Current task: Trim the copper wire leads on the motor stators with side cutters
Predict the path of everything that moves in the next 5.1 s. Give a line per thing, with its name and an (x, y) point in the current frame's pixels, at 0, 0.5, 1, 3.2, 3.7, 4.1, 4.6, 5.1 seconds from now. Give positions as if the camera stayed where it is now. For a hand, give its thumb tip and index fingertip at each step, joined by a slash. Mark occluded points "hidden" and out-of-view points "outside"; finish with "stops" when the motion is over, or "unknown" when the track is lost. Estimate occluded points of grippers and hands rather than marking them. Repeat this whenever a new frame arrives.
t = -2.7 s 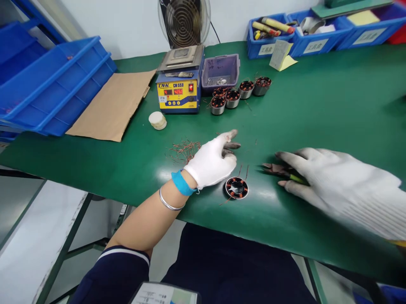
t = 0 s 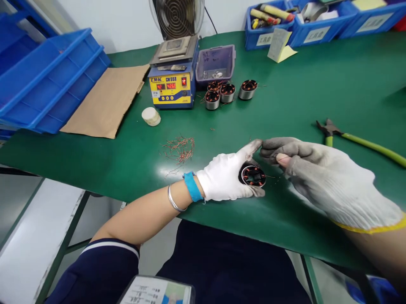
copper-wound motor stator: (252, 176) (251, 176) (250, 171) (240, 170) (240, 174) (247, 175) (254, 175) (248, 170)
left hand: (264, 193)/(260, 140) (262, 189)/(258, 140) (252, 186)/(251, 160) (256, 183)/(251, 161) (252, 184)/(244, 168) (258, 184)/(251, 174) (254, 179)/(252, 175) (251, 171)/(249, 175)
right hand: (272, 152)/(273, 159) (276, 175)/(282, 181) (276, 185)/(277, 171) (253, 177)/(257, 177) (256, 174)/(261, 184) (260, 172)/(264, 178) (257, 173)/(269, 185) (250, 189)/(257, 201)

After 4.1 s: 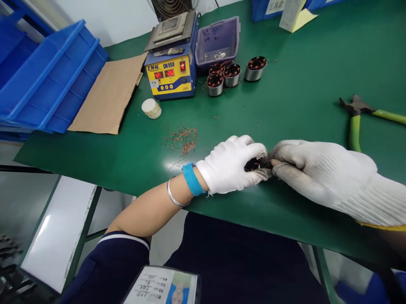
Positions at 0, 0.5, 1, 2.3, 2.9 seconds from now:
copper-wound motor stator: (256, 165) (263, 165) (256, 159) (249, 166) (269, 157)
left hand: (267, 174)/(260, 163) (263, 169)/(261, 164) (260, 161)/(258, 165) (245, 177)/(251, 161) (289, 167)/(267, 158)
right hand: (269, 161)/(274, 168) (267, 163)/(280, 175) (259, 179)/(267, 192) unknown

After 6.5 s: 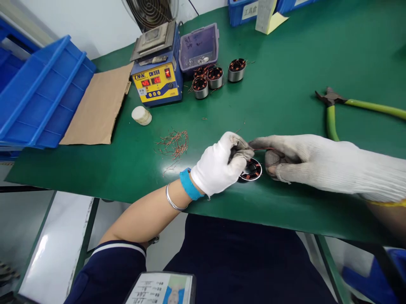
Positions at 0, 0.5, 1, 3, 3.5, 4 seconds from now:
copper-wound motor stator: (250, 170) (257, 173) (252, 167) (243, 161) (253, 153) (262, 171)
left hand: (247, 151)/(243, 149) (239, 160)/(241, 158) (265, 185)/(253, 164) (253, 176)/(249, 154) (265, 160)/(255, 144) (276, 210)/(251, 198)
right hand: (269, 165)/(253, 146) (272, 148)/(261, 119) (260, 158)/(262, 160) (263, 163)/(261, 158) (273, 156)/(272, 157) (274, 164)/(281, 171)

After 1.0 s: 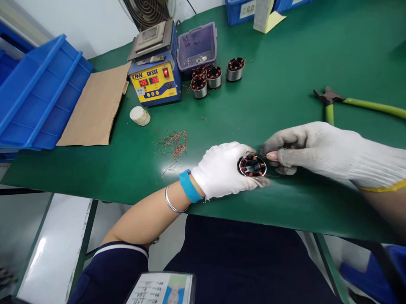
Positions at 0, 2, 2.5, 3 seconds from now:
copper-wound motor stator: (252, 166) (243, 161) (253, 152) (263, 170)
left hand: (266, 184)/(253, 163) (253, 175)/(248, 153) (265, 160)/(254, 143) (278, 210)/(252, 197)
right hand: (260, 157)/(262, 159) (263, 162)/(261, 158) (273, 155)/(272, 156) (274, 163)/(282, 170)

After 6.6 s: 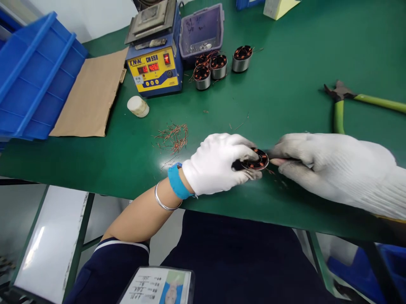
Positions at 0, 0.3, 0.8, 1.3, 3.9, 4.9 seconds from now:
copper-wound motor stator: (255, 160) (266, 153) (267, 163) (254, 160) (243, 165) (246, 157)
left hand: (261, 170)/(253, 156) (261, 144)/(257, 147) (276, 230)/(258, 192) (281, 156)/(259, 152) (257, 175)/(240, 154) (264, 160)/(238, 160)

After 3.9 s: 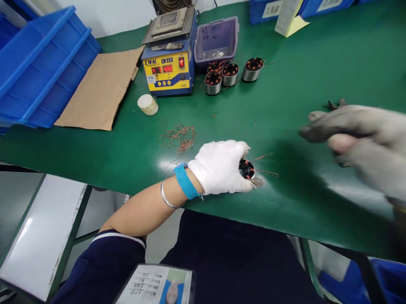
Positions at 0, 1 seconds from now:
copper-wound motor stator: (246, 170) (251, 162)
left hand: (259, 180)/(244, 158) (268, 167)/(243, 165)
right hand: (298, 147)/(289, 139) (253, 146)/(254, 154)

